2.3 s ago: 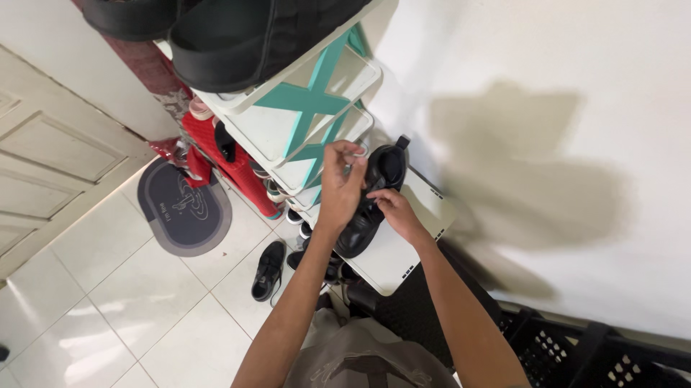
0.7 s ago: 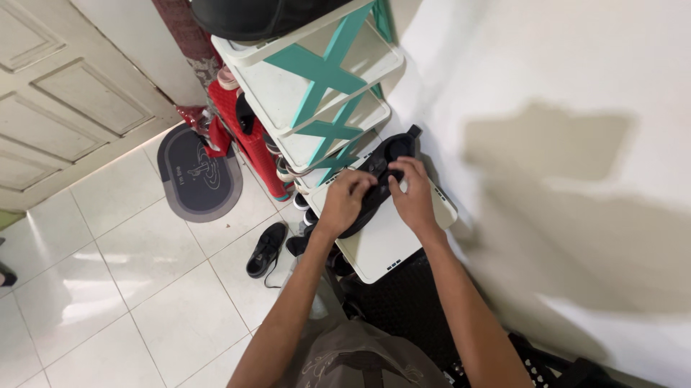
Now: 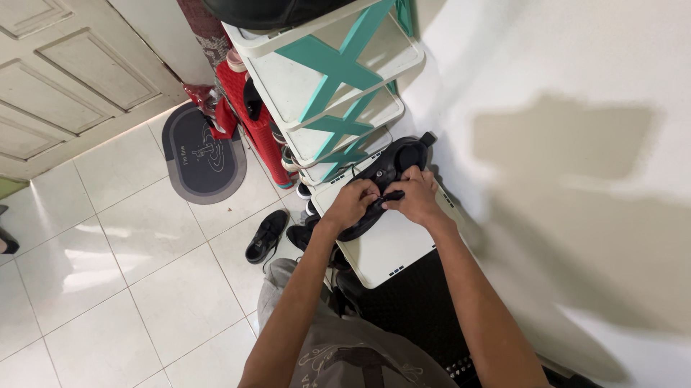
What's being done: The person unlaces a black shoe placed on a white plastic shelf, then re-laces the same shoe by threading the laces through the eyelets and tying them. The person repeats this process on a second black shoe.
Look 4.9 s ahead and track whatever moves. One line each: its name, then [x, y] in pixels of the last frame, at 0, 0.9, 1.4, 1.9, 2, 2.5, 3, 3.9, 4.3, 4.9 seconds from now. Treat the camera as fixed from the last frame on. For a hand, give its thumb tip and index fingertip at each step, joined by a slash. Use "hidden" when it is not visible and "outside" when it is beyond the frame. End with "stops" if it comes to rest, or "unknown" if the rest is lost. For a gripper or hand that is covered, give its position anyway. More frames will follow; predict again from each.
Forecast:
black shoelace: [377, 197] [379, 199] [379, 202] [378, 195] [372, 192] [369, 191] [405, 197] [406, 201] [390, 209] [373, 201]
left hand: [376, 197]/[376, 194] [376, 201]/[378, 198] [375, 214]/[378, 203] [365, 190]/[373, 182] [355, 187]/[357, 185] [368, 226]/[362, 204] [358, 216]/[344, 188] [366, 217]/[355, 204] [358, 201]/[353, 194] [360, 196]/[360, 191]
right hand: [383, 210]/[387, 199] [385, 209]/[388, 202] [383, 208]/[388, 202] [392, 198]/[392, 187] [406, 184]/[404, 180] [376, 200]/[386, 208] [444, 210]/[446, 216] [445, 217]/[446, 226] [395, 204]/[404, 198] [377, 202]/[386, 208]

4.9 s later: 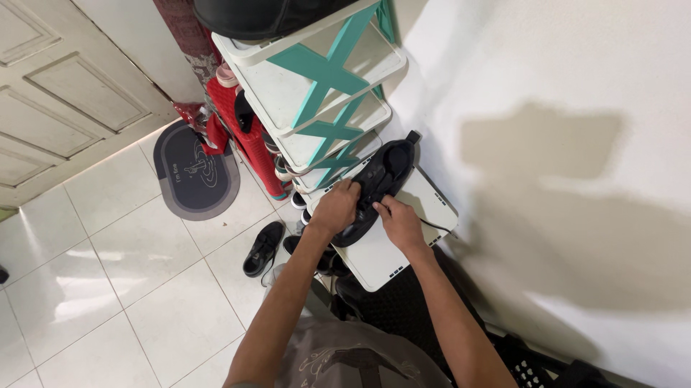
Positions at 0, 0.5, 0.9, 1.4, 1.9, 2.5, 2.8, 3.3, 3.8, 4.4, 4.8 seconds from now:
black shoelace: [369, 204] [376, 200] [379, 203] [375, 203] [395, 213] [402, 210] [390, 227] [364, 216] [374, 210] [385, 202] [388, 195]
left hand: [356, 199]/[356, 195] [351, 184]/[346, 185] [362, 187]/[359, 192] [347, 190]/[352, 195] [340, 199]/[346, 199] [378, 252]/[385, 257] [330, 233]/[333, 230] [320, 241]/[320, 230] [325, 212]/[326, 211] [358, 193]/[375, 169] [375, 184]/[371, 168]
right hand: [373, 204]/[382, 210] [392, 208]/[388, 204] [393, 208]/[389, 212] [390, 213]/[387, 223] [412, 214]/[411, 215] [419, 193]/[415, 195] [406, 211]/[407, 211] [365, 234]/[375, 228] [374, 221]/[371, 217] [398, 206]/[392, 206] [398, 192]/[396, 195]

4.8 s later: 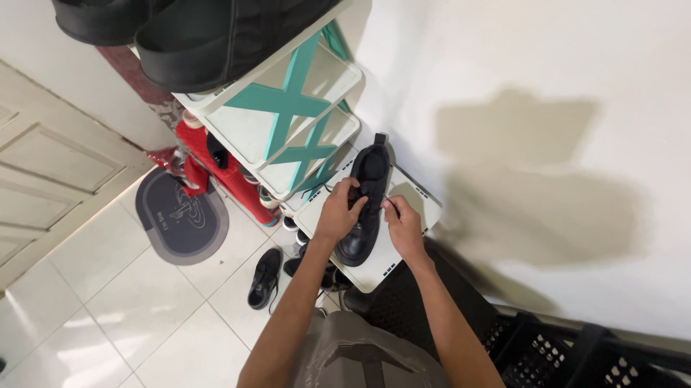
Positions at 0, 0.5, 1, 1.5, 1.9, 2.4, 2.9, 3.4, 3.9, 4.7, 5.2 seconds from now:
black shoelace: [377, 206] [362, 209] [356, 212] [357, 212] [358, 211] [358, 209] [354, 210] [350, 203] [335, 192] [344, 198] [340, 197]
left hand: [362, 199]/[355, 183] [352, 206]/[348, 200] [350, 204]/[350, 202] [351, 205]/[351, 202] [343, 210]/[349, 210] [347, 207]/[354, 204] [349, 208]/[347, 207] [332, 191]/[330, 192] [288, 172]/[300, 163] [335, 187]/[335, 185] [343, 204]/[338, 205]
right hand: [385, 202]/[385, 204] [372, 198]/[373, 194] [362, 206]/[364, 204] [365, 210]/[365, 206] [365, 209]/[367, 206] [363, 208]/[363, 203] [355, 210]/[363, 207] [362, 199]/[370, 201] [364, 203]/[373, 206] [368, 197]/[374, 203] [367, 198]/[372, 206]

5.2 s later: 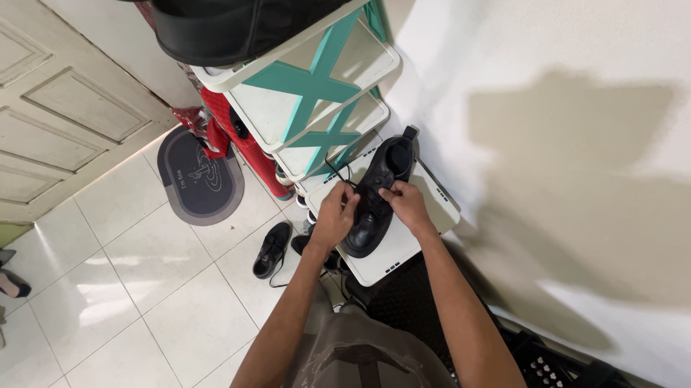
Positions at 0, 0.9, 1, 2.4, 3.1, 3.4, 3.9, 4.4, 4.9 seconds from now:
black shoelace: [354, 189] [344, 191] [338, 188] [338, 217] [387, 223] [400, 224] [406, 231] [363, 209] [361, 199]
left hand: [356, 196]/[351, 196] [304, 213]/[302, 209] [315, 208]/[321, 203] [323, 216]/[328, 217] [366, 221]/[372, 207] [368, 214]/[369, 207] [400, 232]/[400, 223] [360, 212]/[361, 206] [365, 205]/[366, 203]
right hand: [381, 192]/[386, 200] [378, 191]/[387, 198] [370, 190]/[382, 192] [362, 233]/[352, 238] [398, 218]/[397, 226] [412, 222]/[407, 224] [408, 216]/[410, 211] [410, 204]/[404, 206] [389, 195]/[390, 174]

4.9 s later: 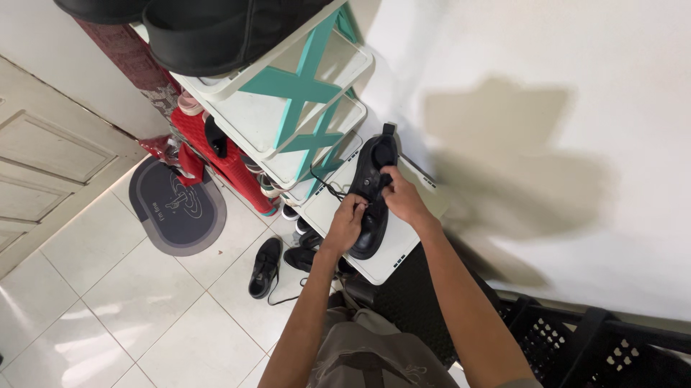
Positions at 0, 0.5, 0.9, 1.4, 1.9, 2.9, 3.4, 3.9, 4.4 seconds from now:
black shoelace: [361, 199] [363, 196] [350, 182] [351, 171] [368, 188] [373, 187] [369, 189] [366, 196] [367, 195]
left hand: [363, 205]/[364, 204] [367, 200]/[366, 200] [377, 192]/[375, 189] [383, 190]/[382, 186] [368, 191]/[368, 187] [373, 196]/[373, 193] [373, 210]/[374, 196] [346, 202]/[353, 192] [373, 226]/[353, 201]
right hand: [385, 192]/[383, 173] [388, 188]/[393, 178] [385, 192]/[388, 177] [385, 191]/[386, 178] [384, 191]/[387, 179] [383, 189]/[384, 171] [383, 189]/[390, 170] [377, 199]/[381, 196] [378, 201]/[380, 199]

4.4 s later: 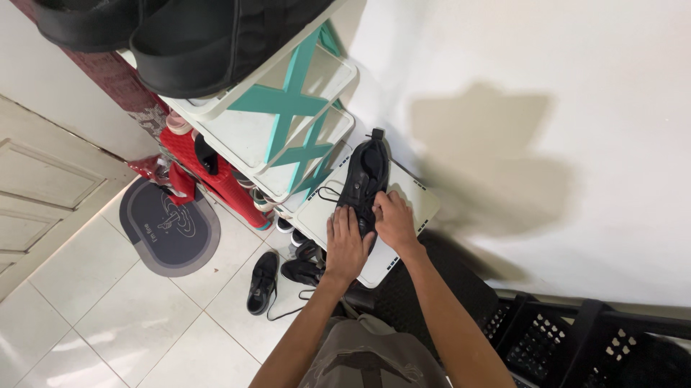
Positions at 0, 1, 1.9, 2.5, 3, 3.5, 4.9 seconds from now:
black shoelace: [364, 202] [370, 204] [367, 210] [370, 207] [385, 210] [390, 227] [379, 209]
left hand: [372, 232]/[350, 208] [368, 237]/[349, 200] [371, 182]/[370, 168] [297, 196]/[306, 195] [320, 226]/[322, 226] [400, 255]/[394, 240] [342, 202]/[338, 203]
right hand: [375, 207]/[377, 205] [378, 202]/[383, 198] [375, 203]/[384, 211] [397, 205]/[402, 210] [423, 206]/[417, 217] [402, 233]/[394, 208] [402, 188]/[394, 195]

